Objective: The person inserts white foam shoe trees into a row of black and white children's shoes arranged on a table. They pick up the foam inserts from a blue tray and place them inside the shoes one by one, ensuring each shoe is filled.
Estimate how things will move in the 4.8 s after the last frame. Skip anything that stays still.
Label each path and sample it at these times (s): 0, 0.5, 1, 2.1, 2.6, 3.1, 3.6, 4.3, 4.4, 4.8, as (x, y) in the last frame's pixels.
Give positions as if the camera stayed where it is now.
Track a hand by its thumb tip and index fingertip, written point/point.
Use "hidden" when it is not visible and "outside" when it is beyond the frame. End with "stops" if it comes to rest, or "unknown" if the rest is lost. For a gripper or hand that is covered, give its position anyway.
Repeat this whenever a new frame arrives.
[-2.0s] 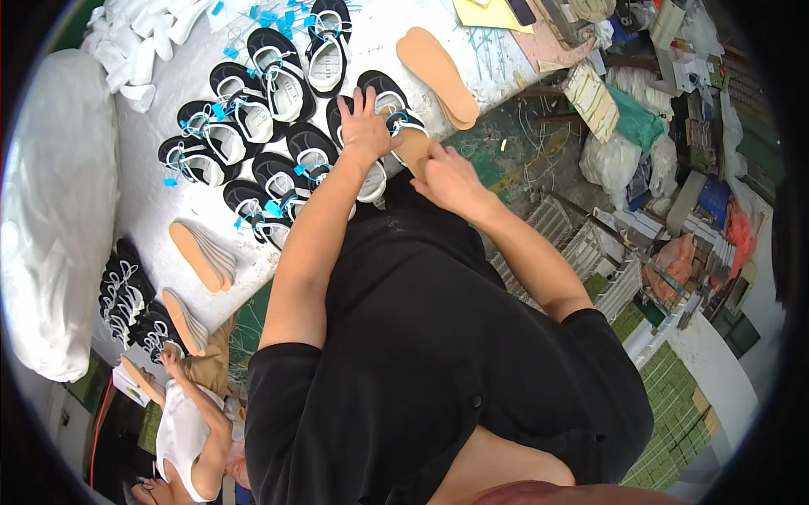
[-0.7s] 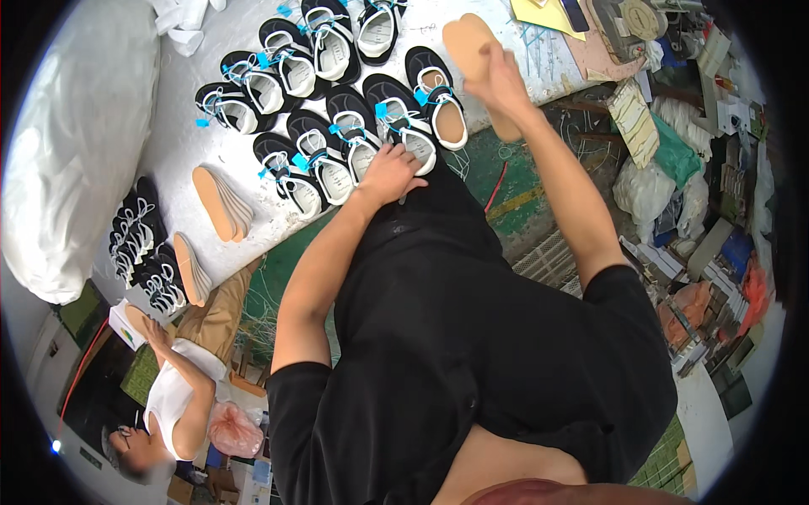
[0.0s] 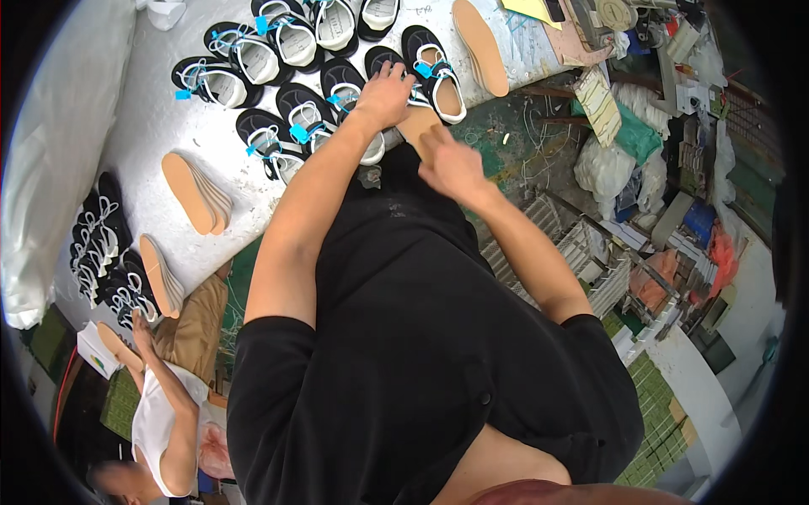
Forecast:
tan insole: (480, 48) (480, 48) (483, 45) (385, 145) (381, 133) stops
tan insole: hidden hidden hidden (467, 49) (467, 49) (469, 44) (467, 41) (341, 162) (341, 154) (335, 150)
left hand: (404, 109)/(411, 78) (411, 109)/(411, 72) (377, 159)/(368, 143) (368, 123)/(355, 88) (362, 120)/(347, 93) (347, 181)/(343, 169) (323, 150)/(302, 121) (330, 137)/(307, 101) (331, 138)/(307, 102) (318, 132)/(299, 111)
right hand: (423, 161)/(429, 141) (416, 141)/(423, 130) (473, 53)/(494, 40) (388, 183)/(393, 156) (380, 154)/(391, 140) (460, 49)/(481, 33) (461, 55)/(480, 33) (347, 188)/(355, 164) (353, 186)/(356, 166) (335, 174)/(347, 164)

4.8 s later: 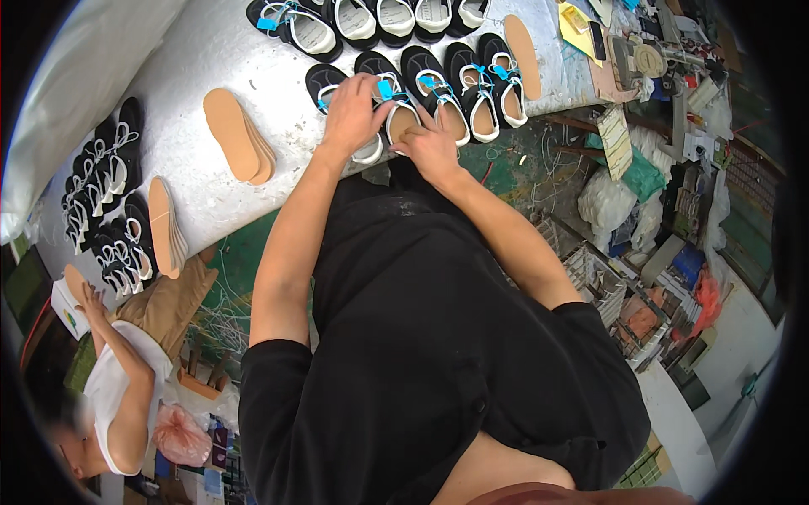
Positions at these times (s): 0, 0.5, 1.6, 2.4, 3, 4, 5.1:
tan insole: (522, 57) (520, 54) (362, 136) stops
tan insole: (233, 134) (233, 134) (233, 134) (233, 134) (233, 134) (231, 134) (528, 64)
left hand: (390, 103)/(376, 78) (412, 163)/(404, 152) (356, 125)/(333, 90) (380, 166)/(369, 151) (387, 159)/(374, 139) (235, 129)/(221, 131) (451, 42)/(452, 27)
right hand: (395, 149)/(406, 142) (510, 56)/(528, 51) (360, 166)/(365, 144) (458, 150)/(455, 139) (478, 145)/(477, 140) (508, 132)/(504, 119) (524, 65)/(542, 66)

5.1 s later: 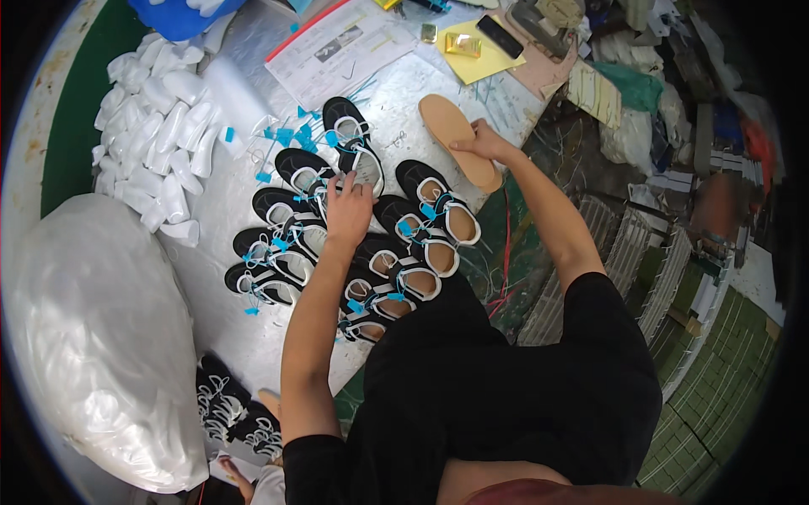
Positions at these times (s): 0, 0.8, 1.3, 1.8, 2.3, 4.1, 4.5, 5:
tan insole: (458, 141) (390, 192) (363, 171) stops
tan insole: hidden (458, 137) (458, 137) (458, 137) (458, 137) (333, 202) stops
left hand: (378, 200)/(368, 188) (352, 157)/(334, 125) (350, 160)/(320, 128) (352, 160)/(329, 134) (355, 160)/(330, 135) (335, 198)/(310, 179) (340, 198)/(308, 173) (339, 192)/(305, 170)
right hand: (456, 146)/(473, 121) (398, 208)/(399, 180) (376, 200)/(376, 178) (359, 190)/(369, 177) (387, 180)/(379, 176) (348, 230)/(355, 214) (348, 220)/(350, 212) (342, 219)/(341, 213)

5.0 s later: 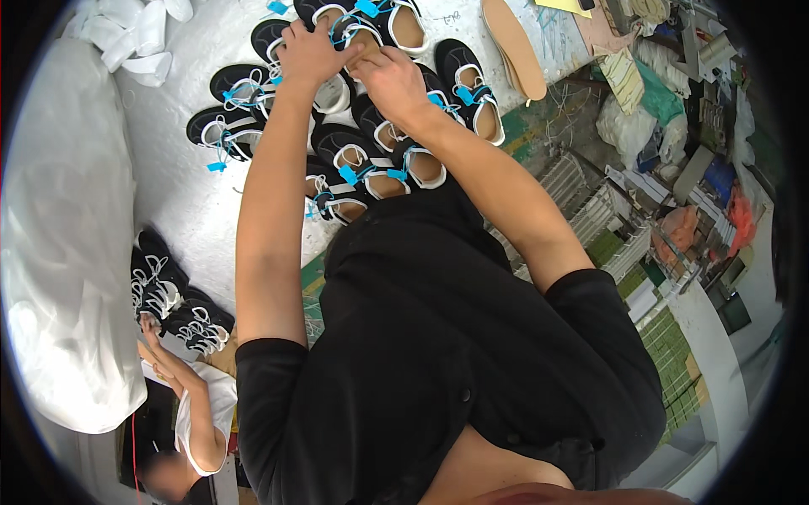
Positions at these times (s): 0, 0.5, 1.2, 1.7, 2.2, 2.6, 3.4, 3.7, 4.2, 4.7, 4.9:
tan insole: (516, 47) (516, 47) (512, 46) (503, 34) (310, 70) (306, 59) (318, 85) stops
tan insole: hidden hidden hidden hidden (490, 45) (490, 45) (496, 31) (514, 28) (371, 138) (302, 124) (286, 104)
left hand: (361, 48)/(326, 16) (358, 48)/(330, 18) (388, 84)/(380, 84) (347, 78)/(325, 55) (310, 69)/(282, 45) (313, 77)/(293, 51) (357, 108)/(349, 101) (344, 106)/(333, 99) (274, 99)/(239, 80) (281, 102)/(237, 88) (280, 103)/(232, 92)
right hand: (361, 76)/(362, 69) (353, 91)/(386, 85) (498, 50)/(516, 31) (477, 44)/(494, 16) (319, 101)/(324, 76) (319, 101)/(332, 91) (487, 42)/(503, 26) (493, 54)/(510, 32) (375, 158)/(386, 119) (315, 146)/(313, 121) (297, 129)/(299, 109)

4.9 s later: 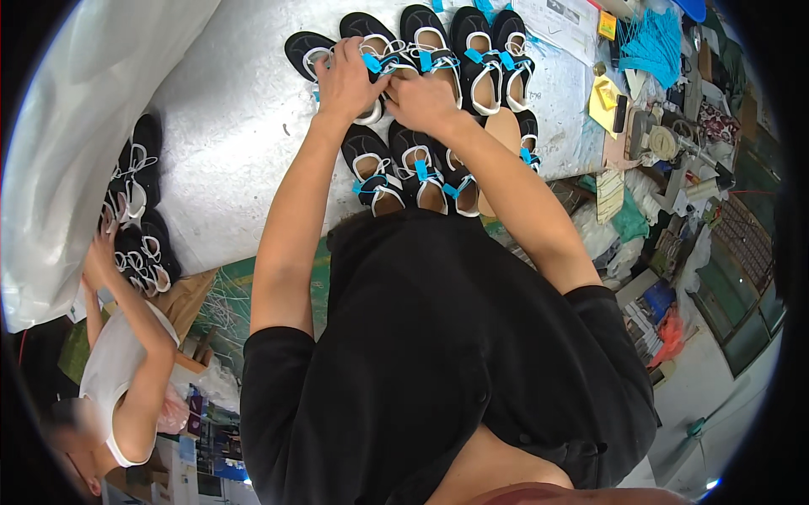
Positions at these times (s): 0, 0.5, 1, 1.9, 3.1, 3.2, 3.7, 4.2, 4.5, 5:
tan insole: (502, 139) (502, 139) (502, 139) (479, 134) (349, 92) (350, 93) (372, 59) stops
white foam shoe tree: outside outside outside outside outside outside outside outside (374, 120) (351, 97)
white foam shoe tree: hidden hidden hidden hidden hidden hidden outside outside (452, 92) (436, 67)
left hand: (389, 77)/(360, 38) (338, 98)/(314, 67) (315, 68)/(309, 48) (412, 113)/(408, 100) (348, 90)/(317, 65) (346, 92)/(315, 66) outside/(265, 6) outside (367, 156)/(366, 114) (360, 119)/(351, 85)
right hand: (394, 107)/(403, 93) (401, 112)/(406, 107) (390, 122)/(415, 116) (463, 145)/(492, 117) (365, 129)/(375, 122) (354, 128)/(373, 116) outside outside (462, 124)/(451, 92) (447, 93)/(433, 73)

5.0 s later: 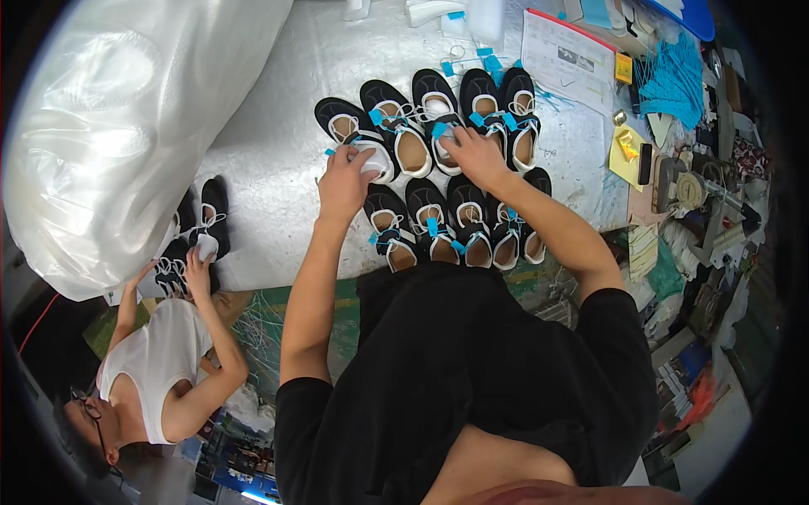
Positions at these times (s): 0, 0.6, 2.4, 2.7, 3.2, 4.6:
white foam shoe tree: (370, 159) (357, 138) (344, 127) stops
white foam shoe tree: (444, 133) (441, 119) (447, 113) (437, 109) stops
white foam shoe tree: (432, 11) (432, 11) (432, 11) (432, 11) (429, 3) (488, 146)
left hand: (379, 179)/(371, 148) (378, 163)/(361, 129) (459, 183)/(459, 173) (461, 179)/(459, 168) (417, 87)/(410, 85) (462, 197)/(466, 170)
right hand: (459, 156)/(445, 138) (453, 154)/(437, 122) (459, 148)/(448, 127) (446, 137)/(434, 116) (441, 34)/(424, 15) (493, 163)/(485, 149)

